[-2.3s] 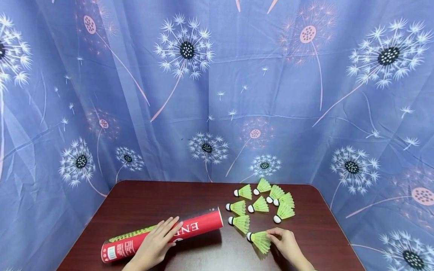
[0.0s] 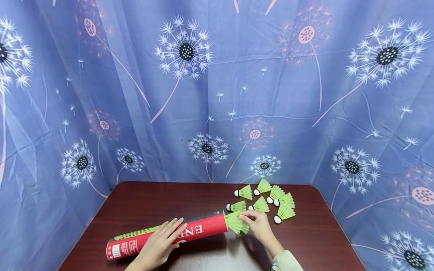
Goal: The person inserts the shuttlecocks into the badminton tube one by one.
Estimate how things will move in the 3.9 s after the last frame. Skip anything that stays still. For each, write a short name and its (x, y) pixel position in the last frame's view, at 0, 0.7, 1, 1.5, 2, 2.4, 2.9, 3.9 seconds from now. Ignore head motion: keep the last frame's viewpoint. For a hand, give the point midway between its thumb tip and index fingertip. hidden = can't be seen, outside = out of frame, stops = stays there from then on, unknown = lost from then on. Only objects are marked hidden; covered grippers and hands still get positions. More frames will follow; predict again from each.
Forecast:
right hand: (241, 217) (236, 217) (235, 218) (232, 219) (230, 220) (238, 216) (249, 214) (245, 223)

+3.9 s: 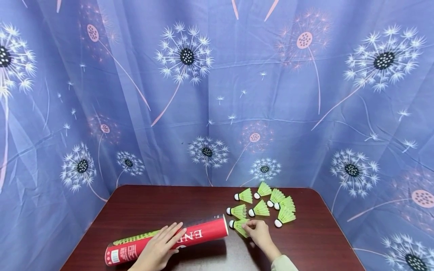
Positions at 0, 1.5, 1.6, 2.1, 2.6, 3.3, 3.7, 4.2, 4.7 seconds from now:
yellow-green shuttlecock: (239, 227) (243, 222) (243, 221) (238, 220) (233, 224) (232, 227) (229, 228) (228, 229) hidden
right hand: (245, 227) (251, 223) (250, 223) (247, 223) (238, 226) (236, 227) (233, 228) (231, 229) (228, 229)

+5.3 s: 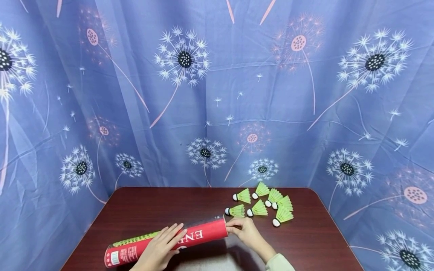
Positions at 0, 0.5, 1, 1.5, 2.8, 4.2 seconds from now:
yellow-green shuttlecock: (236, 212) (236, 212) (236, 212) (236, 212) (233, 215) (234, 222)
right hand: (227, 229) (242, 220) (245, 214) (242, 217) (242, 216) (245, 224)

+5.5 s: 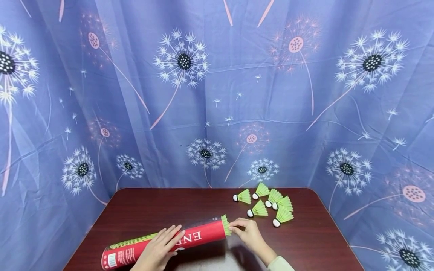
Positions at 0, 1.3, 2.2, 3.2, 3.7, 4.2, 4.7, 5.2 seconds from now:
yellow-green shuttlecock: (282, 217) (282, 217) (282, 217) (280, 217) (280, 220) (279, 215) (268, 209) (257, 210)
right hand: (230, 228) (224, 231) (271, 211) (289, 214) (291, 219) (292, 216) (281, 210) (270, 210)

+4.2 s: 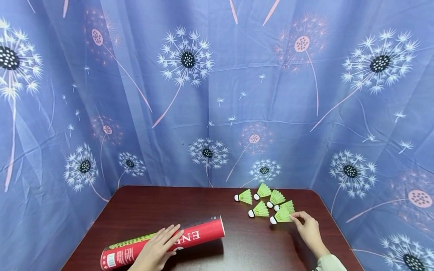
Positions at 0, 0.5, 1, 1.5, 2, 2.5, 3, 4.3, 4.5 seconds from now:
yellow-green shuttlecock: (281, 216) (270, 210) (259, 211) (244, 215) (233, 219) (228, 221) (227, 224) hidden hidden
right hand: (294, 217) (283, 211) (272, 211) (256, 216) (244, 222) (236, 226) (232, 228) (226, 232) (226, 233)

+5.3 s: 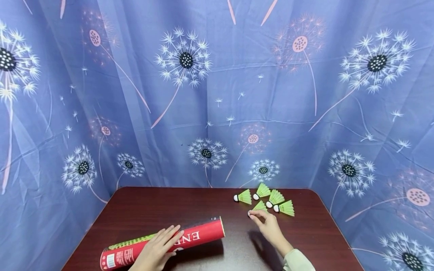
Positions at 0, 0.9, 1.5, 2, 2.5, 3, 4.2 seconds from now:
yellow-green shuttlecock: (259, 208) (259, 208) (256, 211) (256, 211) (252, 211) (244, 212) (226, 221)
right hand: (252, 215) (268, 206) (267, 212) (265, 215) (263, 215) (256, 216) (234, 228)

